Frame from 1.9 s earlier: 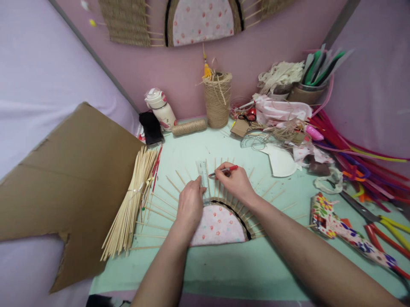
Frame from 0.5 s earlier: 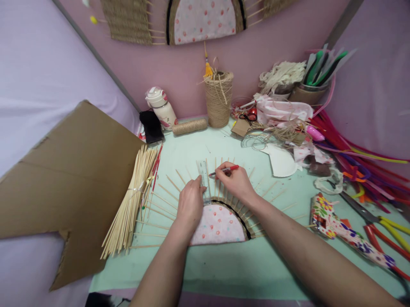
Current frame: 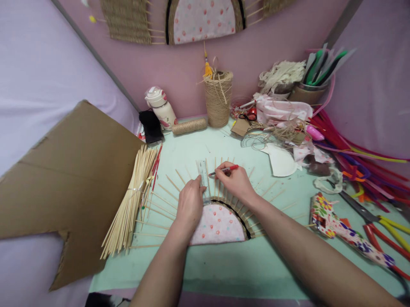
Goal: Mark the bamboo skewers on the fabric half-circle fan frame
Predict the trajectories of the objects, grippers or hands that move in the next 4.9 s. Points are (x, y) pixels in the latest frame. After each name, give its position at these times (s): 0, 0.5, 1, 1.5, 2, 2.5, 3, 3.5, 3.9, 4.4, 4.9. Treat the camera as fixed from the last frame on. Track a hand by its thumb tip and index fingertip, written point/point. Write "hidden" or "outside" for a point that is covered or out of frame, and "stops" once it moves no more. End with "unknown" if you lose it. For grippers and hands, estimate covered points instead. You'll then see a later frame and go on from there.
clear plastic ruler: (203, 179) (203, 179) (203, 179) (204, 180) (193, 183) stops
left hand: (202, 187)/(201, 176) (201, 187)/(201, 176) (202, 187)/(201, 176) (201, 186)/(200, 175) (190, 184)/(186, 172) (195, 187)/(191, 173) (196, 189)/(192, 174) (196, 188)/(191, 175) (196, 189)/(193, 176) stops

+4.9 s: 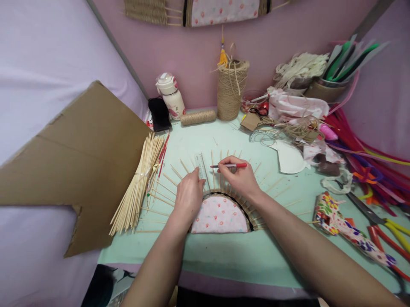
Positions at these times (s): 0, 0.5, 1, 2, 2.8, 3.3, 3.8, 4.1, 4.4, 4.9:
red pen: (229, 165) (233, 156) (222, 162) (221, 163) (221, 163) (221, 163) (221, 164) (221, 163) stops

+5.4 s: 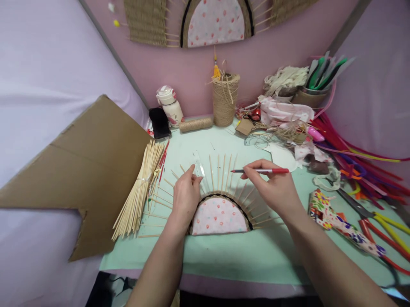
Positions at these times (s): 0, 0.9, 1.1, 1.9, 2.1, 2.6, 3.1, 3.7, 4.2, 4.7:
red pen: (259, 171) (257, 186) (255, 188) (254, 188) (254, 188) (249, 188) (242, 163) (237, 166) stops
clear plastic ruler: (199, 169) (213, 172) stops
left hand: (198, 177)/(193, 165) (211, 176)/(210, 164) stops
right hand: (246, 169)/(245, 173) (246, 184)/(245, 188) (245, 185)/(243, 190) (244, 186)/(242, 190) (244, 186)/(241, 190) (240, 187)/(238, 191) (235, 163)/(233, 166) (231, 165)/(229, 169) stops

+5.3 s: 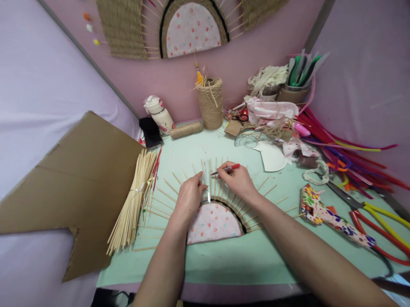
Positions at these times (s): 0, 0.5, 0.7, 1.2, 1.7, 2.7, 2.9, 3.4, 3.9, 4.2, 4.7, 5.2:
red pen: (226, 170) (226, 170) (226, 170) (226, 170) (226, 170) (213, 197) (215, 211) (213, 190) (213, 190) (213, 190) (213, 187) (215, 174)
clear plastic ruler: (206, 180) (206, 180) (206, 180) (206, 181) (206, 180) (183, 196) (186, 191) (188, 191) (186, 188) stops
left hand: (204, 184)/(203, 172) (204, 184)/(203, 172) (204, 184)/(203, 172) (204, 185)/(203, 172) (204, 184)/(203, 172) (182, 197)/(175, 186) (185, 195)/(180, 184) stops
right hand: (220, 170)/(218, 174) (220, 169)/(218, 174) (220, 170)/(219, 174) (220, 170)/(218, 174) (221, 170)/(219, 173) (205, 199)/(198, 195) (207, 212)/(198, 207) (204, 192)/(198, 189) (204, 191)/(199, 190) (205, 192)/(199, 190) (205, 188)/(199, 185) (204, 177)/(198, 177)

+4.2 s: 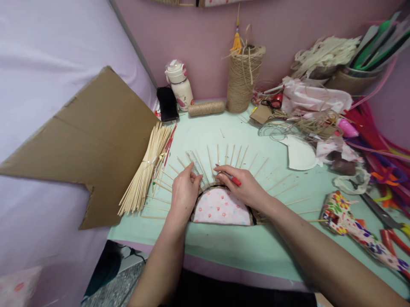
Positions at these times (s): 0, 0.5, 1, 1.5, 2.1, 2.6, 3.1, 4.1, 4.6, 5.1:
red pen: (229, 176) (231, 172) (239, 159) (216, 154) stops
right hand: (220, 175)/(213, 173) (221, 172)/(214, 168) (225, 159)/(218, 158) (210, 155)/(210, 159) stops

